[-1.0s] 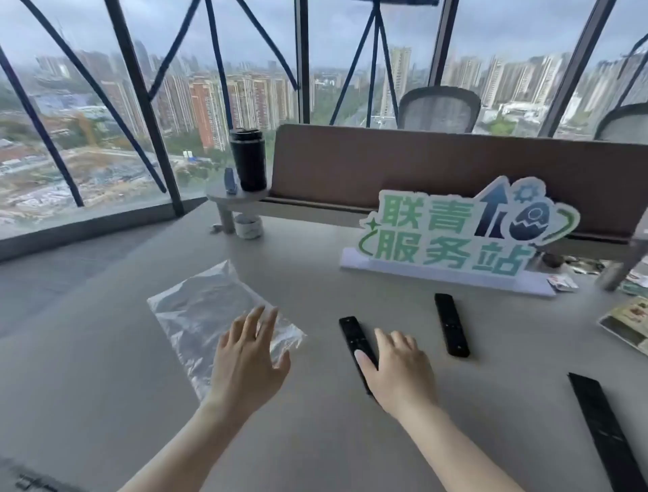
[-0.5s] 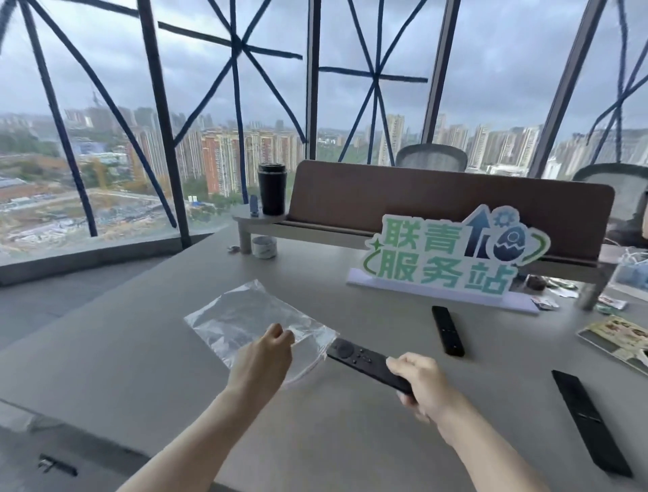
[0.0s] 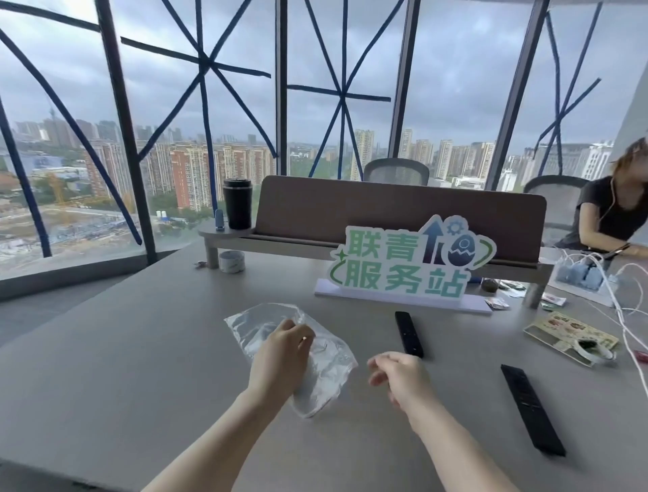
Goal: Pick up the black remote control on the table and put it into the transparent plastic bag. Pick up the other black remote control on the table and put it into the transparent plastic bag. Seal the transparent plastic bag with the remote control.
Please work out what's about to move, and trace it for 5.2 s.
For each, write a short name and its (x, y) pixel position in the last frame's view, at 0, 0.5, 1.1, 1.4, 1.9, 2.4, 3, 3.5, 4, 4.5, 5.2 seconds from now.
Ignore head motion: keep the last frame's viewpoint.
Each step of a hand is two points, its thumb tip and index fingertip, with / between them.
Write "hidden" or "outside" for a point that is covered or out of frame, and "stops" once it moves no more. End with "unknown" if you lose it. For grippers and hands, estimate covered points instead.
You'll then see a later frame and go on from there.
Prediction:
transparent plastic zip bag: (296, 353) (296, 354) (333, 356) (336, 367) (338, 376) (336, 377) (333, 372) (325, 374) (327, 375) (378, 325) (439, 374)
small black remote control: (305, 358) (279, 344) (313, 362) (314, 361) (315, 359) (314, 361) (311, 361) (297, 355) (306, 356) (350, 362) (400, 427)
slim black remote control: (409, 334) (404, 328) (446, 370) (384, 375) (387, 391) (388, 391) (379, 387) (348, 402) (342, 366) (352, 343) (397, 395)
long black remote control: (533, 408) (533, 408) (533, 408) (533, 408) (532, 411) (490, 391) (455, 405) (363, 390) (356, 402) (400, 385) (454, 434)
left hand: (308, 337)/(313, 343) (305, 364)/(311, 362) (381, 317)/(385, 322) (381, 342)/(385, 343) (384, 371)/(391, 381) (380, 376)/(377, 388) (364, 361)/(364, 379) (351, 346)/(357, 350) (306, 400)/(326, 377) (326, 248)/(327, 242) (366, 277)/(368, 279)
right hand: (380, 362)/(367, 370) (401, 343)/(418, 350) (470, 377)/(488, 405) (413, 372)/(410, 401) (532, 421)/(558, 451) (485, 393)/(508, 379) (478, 418)/(454, 395) (412, 385)/(410, 358) (408, 380)/(393, 374) (458, 259)/(438, 248) (476, 256)/(470, 259)

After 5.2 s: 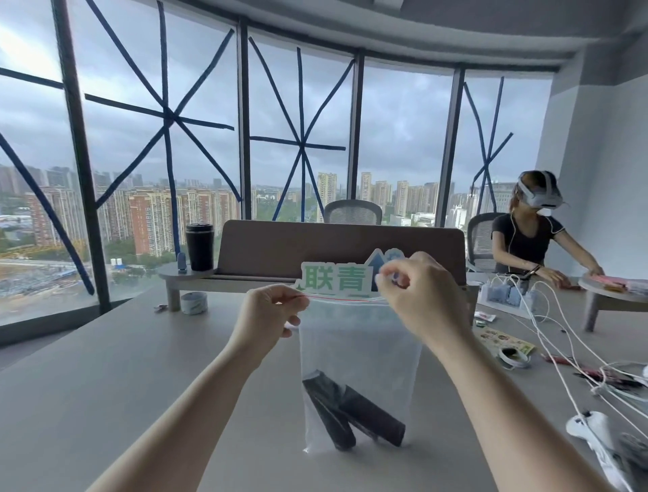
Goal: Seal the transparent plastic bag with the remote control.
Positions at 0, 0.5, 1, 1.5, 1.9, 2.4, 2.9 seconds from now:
transparent plastic zip bag: (358, 370) (362, 370) (349, 371) (347, 370) (323, 359) (297, 354) (266, 359)
small black remote control: (333, 420) (330, 425) (308, 426) (307, 423) (282, 411) (258, 405) (233, 412)
slim black remote control: (332, 396) (334, 402) (314, 402) (312, 398) (287, 389) (263, 383) (231, 386)
long black remote control: (371, 416) (370, 424) (348, 435) (347, 430) (322, 421) (297, 416) (266, 410)
left hand: (305, 300)/(307, 302) (329, 292)/(331, 295) (322, 285)/(323, 288) (318, 283)/(319, 290) (285, 276)/(290, 281) (250, 271)/(255, 276) (217, 281)/(221, 285)
right hand: (381, 277)/(379, 280) (338, 290)/(346, 297) (329, 280)/(332, 283) (327, 280)/(330, 291) (349, 289)/(349, 298) (363, 291)/(368, 304) (318, 280)/(336, 292)

